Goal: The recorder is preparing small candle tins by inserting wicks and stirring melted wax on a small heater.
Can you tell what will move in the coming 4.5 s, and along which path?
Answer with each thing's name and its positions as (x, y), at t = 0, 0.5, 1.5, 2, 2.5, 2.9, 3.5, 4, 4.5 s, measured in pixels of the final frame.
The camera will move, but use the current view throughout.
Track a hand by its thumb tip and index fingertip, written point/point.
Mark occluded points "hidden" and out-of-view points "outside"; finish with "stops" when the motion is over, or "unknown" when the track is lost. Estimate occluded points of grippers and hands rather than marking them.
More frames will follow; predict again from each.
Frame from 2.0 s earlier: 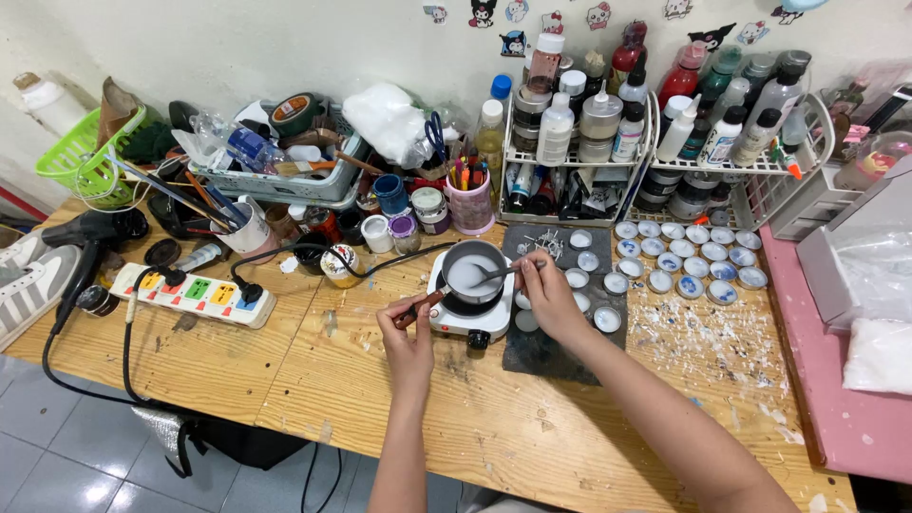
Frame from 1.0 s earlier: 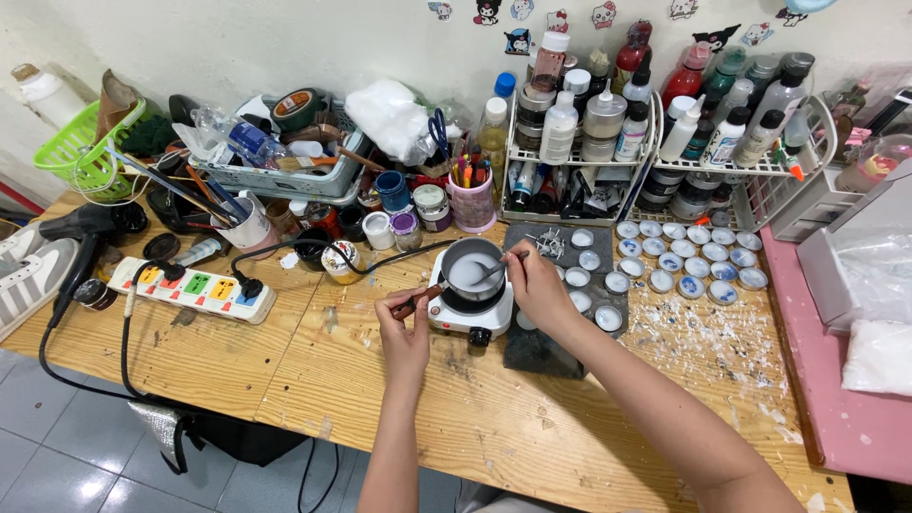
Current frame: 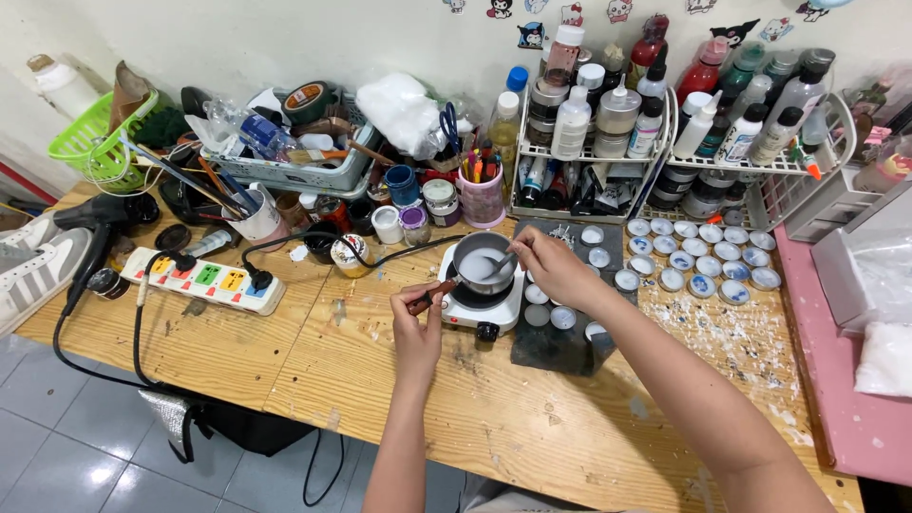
left hand: (441, 296)/(425, 293) (439, 296)/(427, 295) (455, 293)/(436, 299) (455, 296)/(434, 302) (451, 291)/(426, 299) (452, 294)/(424, 293) (573, 370)/(561, 351) (629, 382)/(626, 364) (633, 355)/(621, 362)
right hand: (515, 247)/(518, 249) (516, 249)/(517, 250) (515, 227)/(520, 235) (514, 221)/(522, 229) (513, 243)/(522, 249) (549, 303)/(565, 291) (604, 366)/(607, 336) (630, 337)/(641, 323) (621, 332)/(635, 303)

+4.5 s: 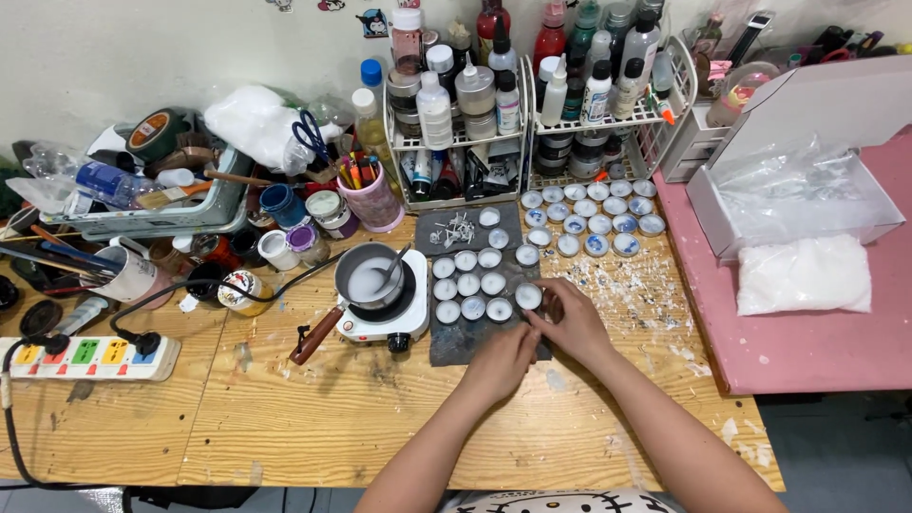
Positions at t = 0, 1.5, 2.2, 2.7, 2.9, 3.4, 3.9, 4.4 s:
small tealight tin with white wax: (529, 296) (527, 313) (524, 315) (525, 311) (520, 309) (515, 327) (520, 323) (527, 320)
left hand: (539, 336)/(532, 344) (515, 313)/(515, 302) (513, 311)/(520, 307) (537, 329)/(522, 295) (528, 325)/(515, 296) (524, 337)/(520, 303) (527, 333)/(523, 298) (522, 339)/(524, 292)
right hand: (527, 315)/(535, 283) (536, 310)/(524, 299) (536, 310)/(523, 295) (541, 307)/(524, 298) (529, 323)/(519, 298) (512, 354)/(510, 322) (515, 340)/(517, 314) (526, 337)/(528, 307)

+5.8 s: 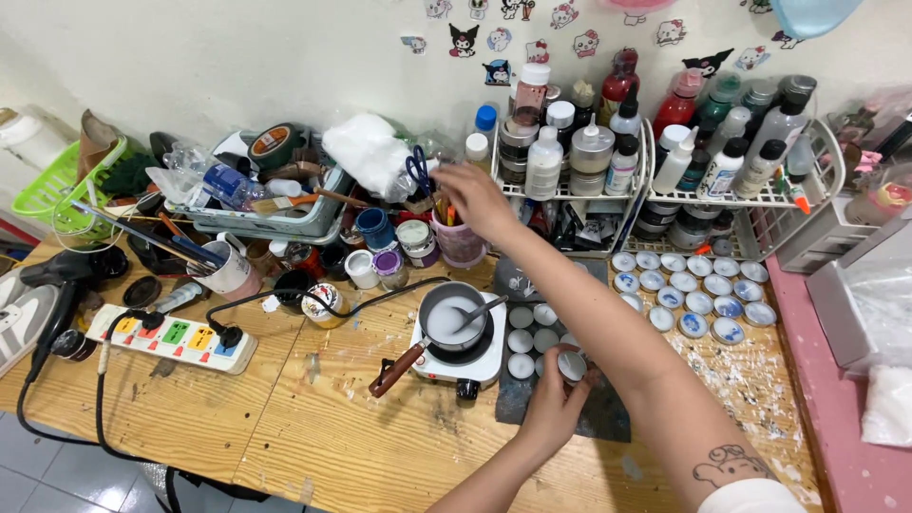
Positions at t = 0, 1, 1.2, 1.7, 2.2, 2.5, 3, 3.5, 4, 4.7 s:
small tealight tin with white wax: (571, 365) (589, 367) (588, 377) (587, 377) (592, 381) (594, 385) (596, 389) (596, 394) (598, 384) (583, 394)
palette knife with wooden handle: hidden (715, 403) (715, 409) (707, 405) (698, 403) (691, 424) (677, 423) (686, 392) stops
left hand: (591, 372)/(576, 349) (609, 383)/(596, 353) (607, 394)/(598, 366) (601, 387)/(595, 367) (612, 398)/(598, 366) (615, 401)/(597, 371) (612, 401)/(598, 374) (616, 407)/(603, 379) (592, 376)/(609, 365) (577, 371)/(599, 390)
right hand: (448, 194)/(431, 174) (678, 367)/(641, 360) (680, 375)/(653, 384) (665, 384)/(651, 382) (654, 398)/(641, 395) (654, 406)/(635, 392) (635, 400)/(622, 398) (659, 373)/(631, 386) (671, 388)/(661, 385) (695, 375)/(671, 386)

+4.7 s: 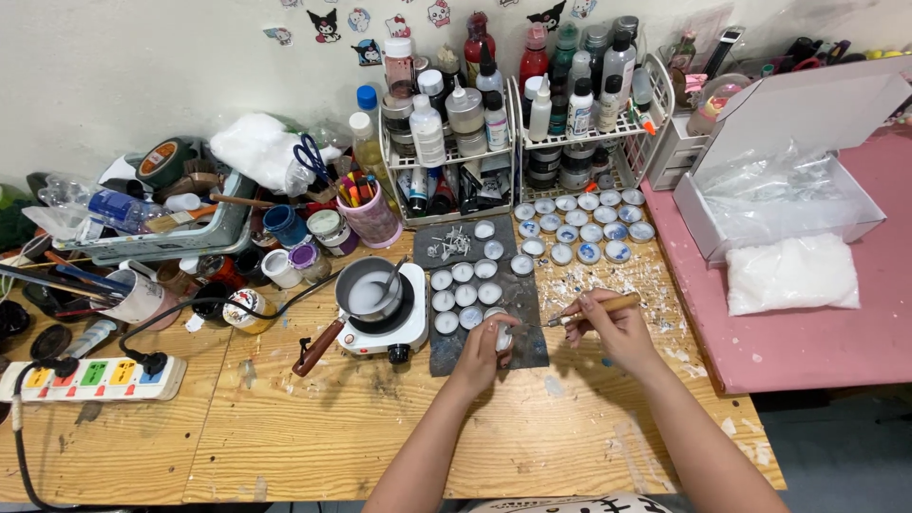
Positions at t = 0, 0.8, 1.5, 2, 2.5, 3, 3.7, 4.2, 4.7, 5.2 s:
small tealight tin with white wax: (503, 338) (500, 330) (503, 341) (498, 328) (492, 323) (496, 326) (499, 324) (493, 328) (483, 320) (492, 332)
palette knife with wooden handle: (587, 312) (596, 323) (583, 318) (541, 380) (542, 383) (576, 369) (558, 359) (573, 315) (531, 360) (556, 327)
left hand: (493, 318)/(517, 332) (485, 312)/(525, 314) (490, 316)/(531, 331) (487, 305)/(528, 321) (476, 303)/(520, 315) (487, 307)/(530, 322) (484, 313)/(516, 308) (477, 313)/(512, 303) (465, 305)/(510, 306) (476, 325)/(495, 305)
right hand: (585, 298)/(571, 312) (606, 307)/(590, 321) (574, 308)/(562, 322) (535, 390)/(535, 380) (532, 393)/(534, 383) (562, 373)/(557, 364) (551, 346)/(545, 351) (584, 301)/(564, 314) (532, 375)/(526, 363) (561, 309)/(540, 323)

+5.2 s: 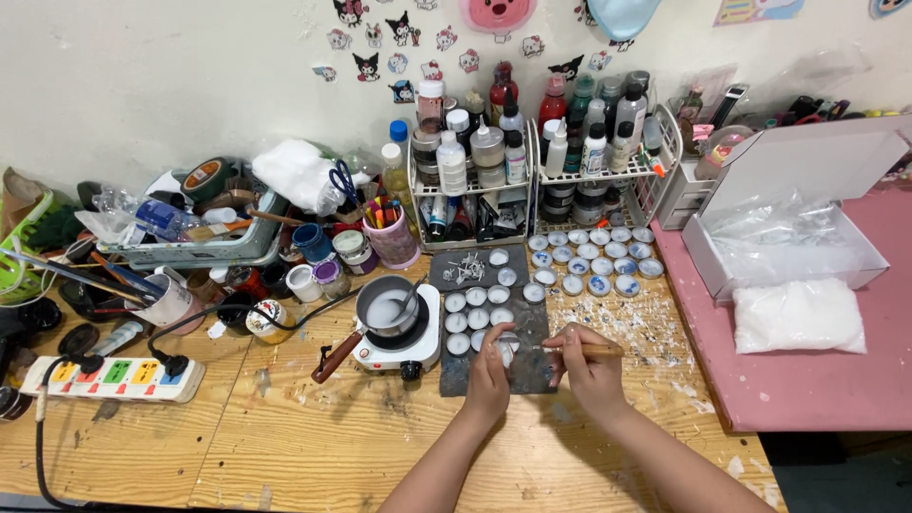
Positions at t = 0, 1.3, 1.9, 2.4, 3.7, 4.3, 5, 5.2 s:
palette knife with wooden handle: (567, 349) (572, 342) (564, 380) (565, 379) (568, 374) (580, 350) (581, 372) (566, 368)
left hand: (489, 343)/(508, 325) (502, 348)/(508, 339) (495, 330)/(523, 337) (488, 329)/(519, 339) (507, 330)/(525, 325) (505, 332)/(522, 330) (489, 327)/(513, 331) (492, 328)/(516, 331)
right hand: (573, 332)/(552, 345) (573, 323)/(556, 346) (565, 368)/(552, 367) (567, 367)/(554, 370) (568, 361)/(556, 362) (589, 338)/(568, 350) (583, 358)/(566, 364) (566, 360)/(553, 358)

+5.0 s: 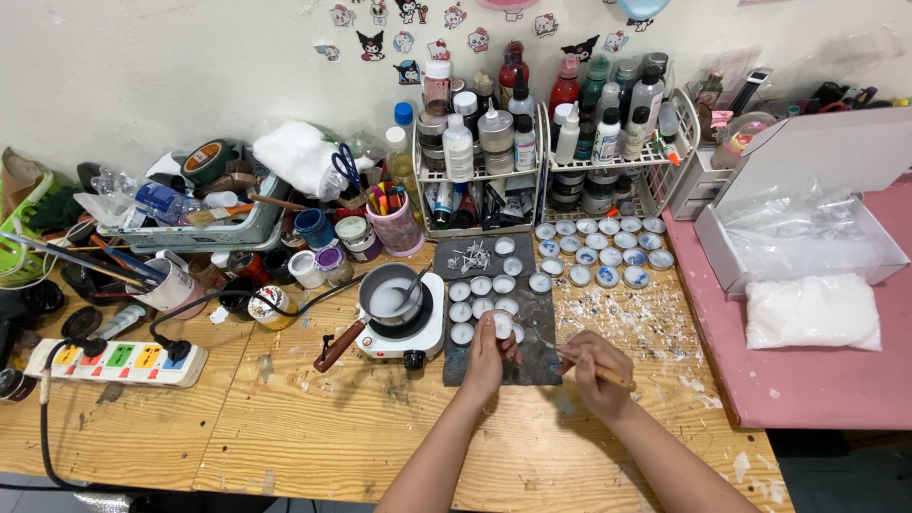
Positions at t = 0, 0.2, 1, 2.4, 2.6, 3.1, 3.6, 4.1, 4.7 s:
palette knife with wooden handle: (579, 362) (564, 359) (575, 343) (567, 352) (560, 361) (555, 370) (557, 359) (551, 362) (566, 360)
left hand: (487, 315)/(511, 320) (490, 317)/(514, 320) (488, 315)/(515, 326) (506, 319)/(510, 301) (496, 316)/(511, 310) (475, 319)/(506, 337) (474, 311)/(497, 343) (485, 316)/(506, 311) (485, 318)/(507, 344)
right hand: (582, 349)/(564, 354) (564, 351)/(551, 348) (576, 333)/(556, 341) (567, 340)/(548, 341) (556, 347)/(542, 347) (553, 357)/(538, 352) (549, 349)/(540, 350) (541, 352)/(535, 349) (562, 350)/(547, 354)

